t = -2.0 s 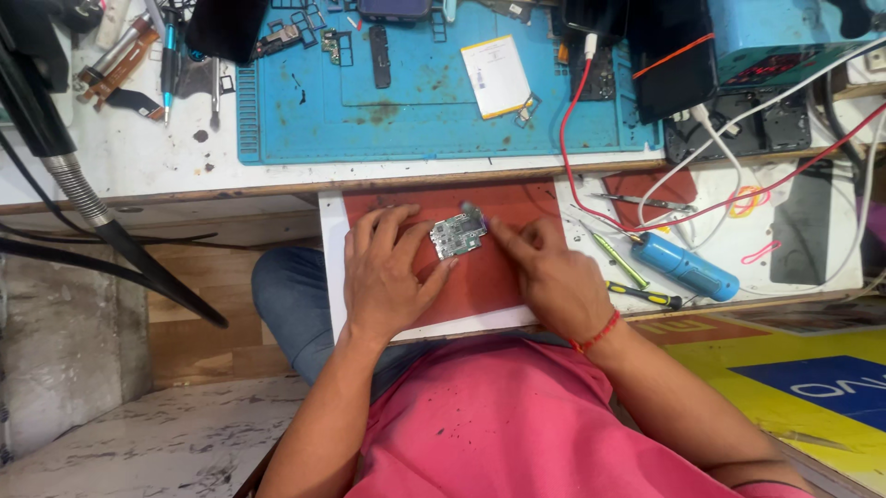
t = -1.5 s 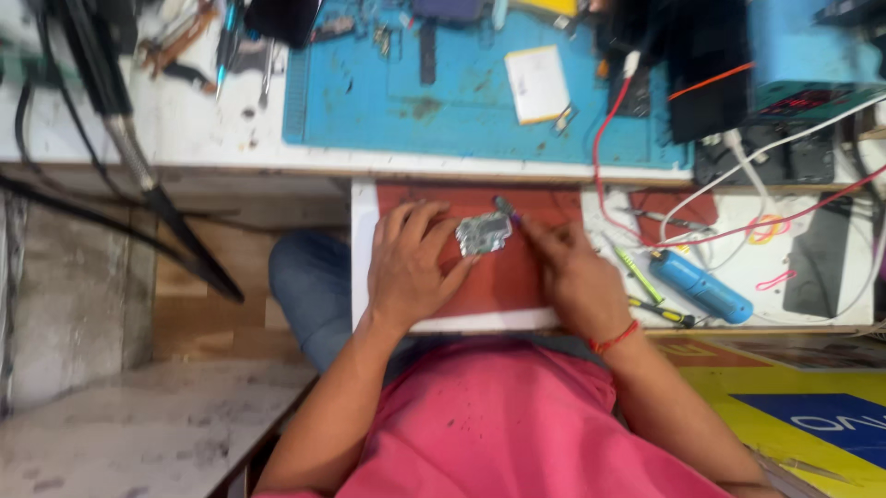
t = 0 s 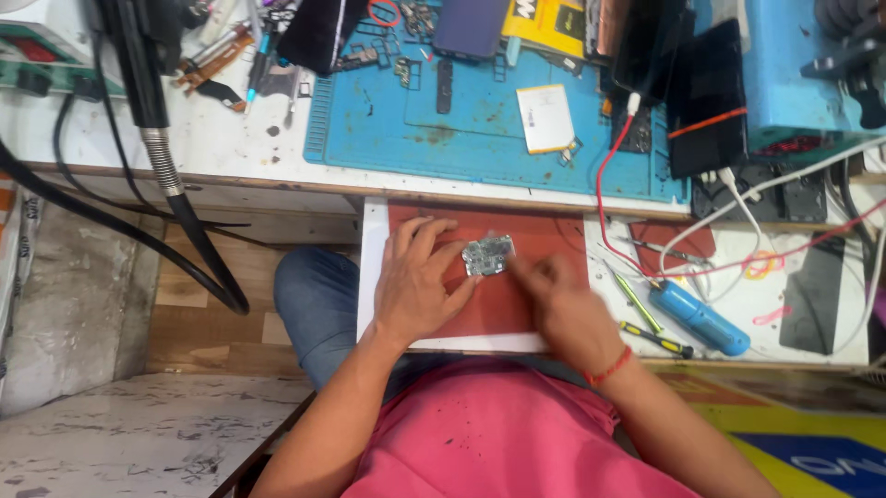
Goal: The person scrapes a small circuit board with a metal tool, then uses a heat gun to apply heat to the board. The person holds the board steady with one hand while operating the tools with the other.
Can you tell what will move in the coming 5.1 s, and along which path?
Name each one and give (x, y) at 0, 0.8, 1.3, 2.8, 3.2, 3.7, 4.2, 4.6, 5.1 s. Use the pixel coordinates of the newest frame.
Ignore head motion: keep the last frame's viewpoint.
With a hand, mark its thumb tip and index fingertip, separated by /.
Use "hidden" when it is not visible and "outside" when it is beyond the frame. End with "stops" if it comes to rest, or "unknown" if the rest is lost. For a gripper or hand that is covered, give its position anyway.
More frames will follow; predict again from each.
small cleaning brush: (501, 245) (504, 239) (511, 240) (484, 260) (509, 235) (508, 239) (509, 247) (498, 257) (485, 270)
right hand: (543, 293)/(514, 252) (549, 292)/(523, 253) (558, 297)/(531, 254) (539, 303)/(497, 267) (552, 290)/(529, 249) (548, 290)/(524, 250) (555, 298)/(524, 250) (543, 300)/(509, 261) (539, 312)/(501, 270)

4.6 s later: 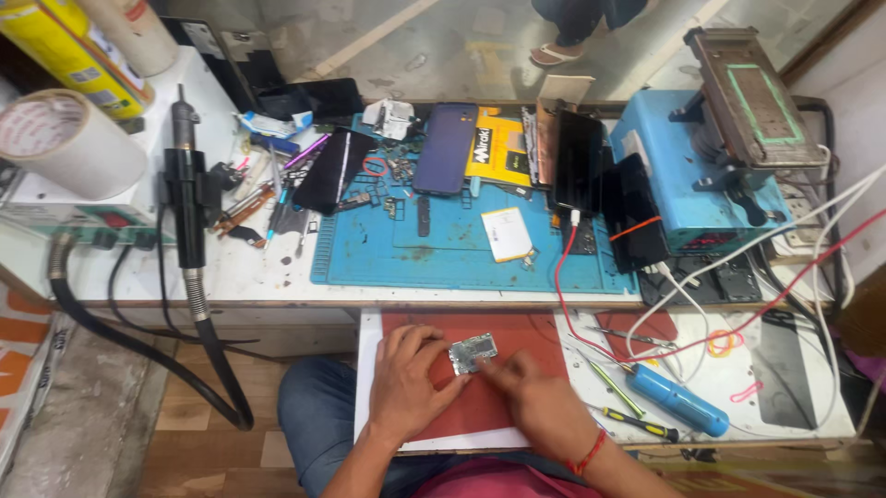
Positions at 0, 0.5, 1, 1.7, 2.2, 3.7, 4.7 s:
small cleaning brush: (472, 356) (461, 369) (482, 353) (490, 338) (483, 335) (475, 353) (474, 336)
right hand: (516, 394)/(482, 359) (514, 406)/(475, 368) (521, 390)/(490, 351) (530, 385)/(503, 347) (524, 384)/(497, 346) (525, 395)/(489, 357) (518, 373)/(489, 341)

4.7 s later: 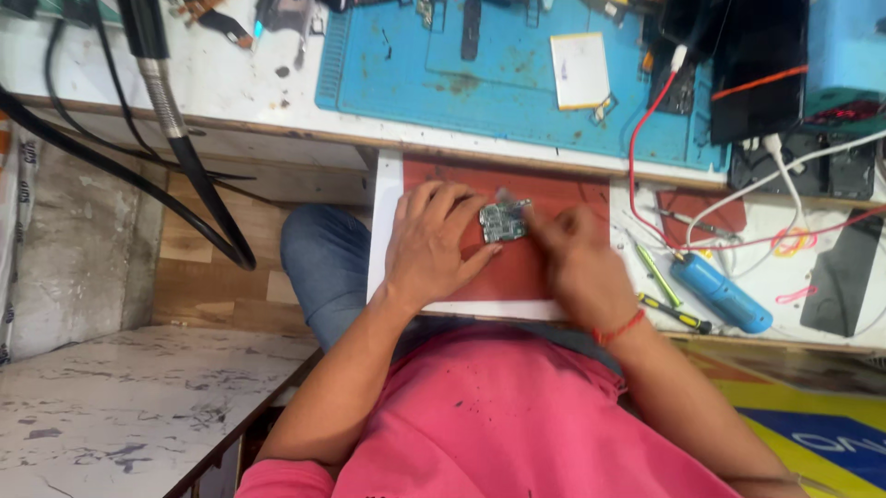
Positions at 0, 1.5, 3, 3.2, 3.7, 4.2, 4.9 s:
small cleaning brush: (511, 202) (511, 222) (496, 232) (518, 210) (536, 202) (518, 209) (503, 223)
right hand: (555, 250)/(528, 210) (547, 275)/(524, 220) (553, 275)/(510, 232) (560, 263)/(532, 213) (564, 257)/(550, 212) (555, 257)/(532, 213) (554, 263)/(518, 226)

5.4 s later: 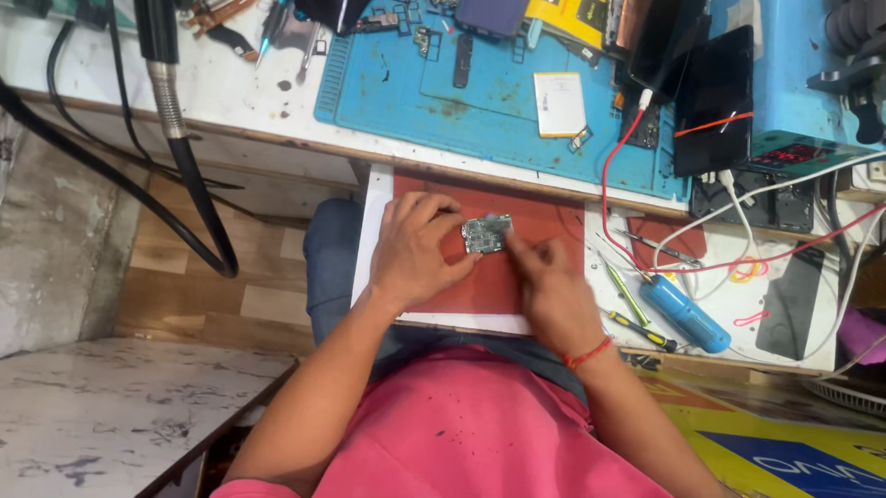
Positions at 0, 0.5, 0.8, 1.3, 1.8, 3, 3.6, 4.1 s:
small cleaning brush: (498, 227) (501, 230) (481, 248) (487, 249) (486, 243) (498, 239) (521, 227) (505, 216)
right hand: (529, 280)/(510, 237) (539, 284)/(515, 238) (526, 293)/(489, 249) (532, 294)/(496, 246) (525, 285)/(495, 242) (539, 294)/(508, 245) (551, 286)/(533, 245) (540, 279)/(520, 236)

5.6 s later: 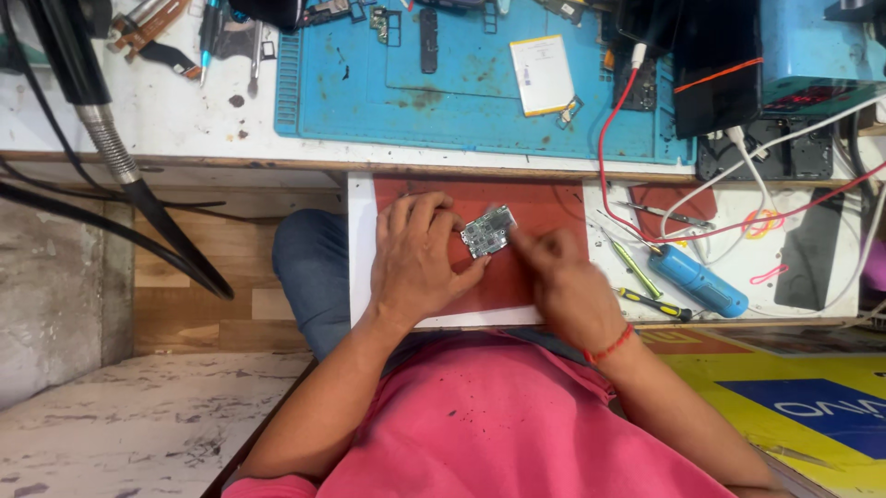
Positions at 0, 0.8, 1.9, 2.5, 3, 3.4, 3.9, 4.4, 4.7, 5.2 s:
small cleaning brush: (501, 221) (486, 236) (483, 235) (486, 235) (501, 221) (481, 234) (481, 241) (480, 233) (487, 207) (505, 214)
left hand: (483, 259)/(458, 226) (478, 256)/(459, 219) (479, 262)/(456, 227) (480, 261)/(460, 228) (477, 258)/(455, 227) (475, 253)/(456, 219) (470, 251)/(455, 228) (472, 253)/(463, 212) (478, 255)/(467, 207) (481, 256)/(458, 222)
right hand: (543, 276)/(515, 231) (537, 283)/(497, 243) (532, 285)/(496, 241) (538, 281)/(504, 244) (547, 267)/(516, 230) (532, 281)/(492, 238) (523, 280)/(496, 237) (525, 274)/(493, 240) (528, 249)/(500, 216) (552, 271)/(522, 228)

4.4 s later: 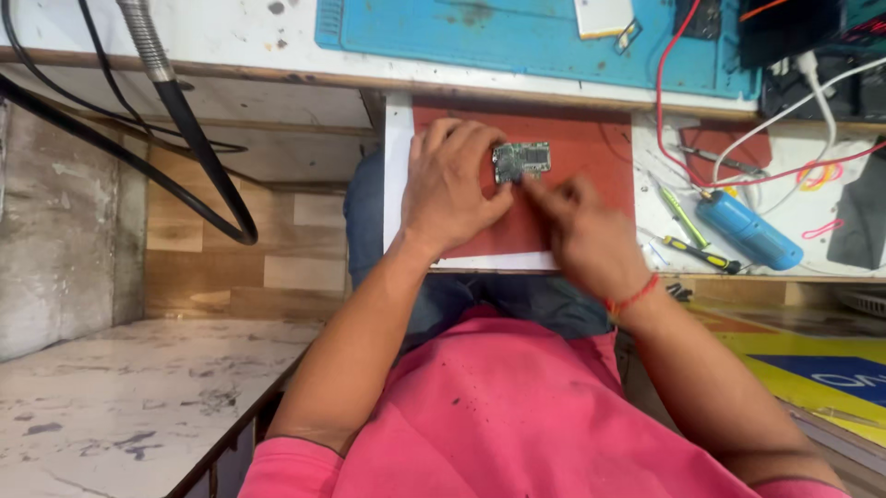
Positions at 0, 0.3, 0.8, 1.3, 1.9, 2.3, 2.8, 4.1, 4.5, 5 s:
small cleaning brush: (512, 169) (521, 142) (539, 152) (530, 163) (520, 170) (510, 173) (510, 175) (543, 141) (519, 160) (541, 139)
left hand: (506, 185)/(500, 138) (510, 190)/(503, 134) (513, 193)/(491, 154) (514, 189)/(491, 154) (513, 187)/(491, 148) (515, 191)/(494, 155) (510, 190)/(492, 157) (509, 190)/(494, 145) (511, 185)/(494, 138) (511, 186)/(497, 144)
right hand: (557, 214)/(526, 176) (561, 188)/(535, 151) (584, 214)/(556, 166) (572, 213)/(542, 165) (567, 209)/(537, 170) (560, 211)/(526, 175) (551, 210)/(522, 171) (586, 203)/(559, 156) (564, 205)/(530, 166) (582, 195)/(558, 153)

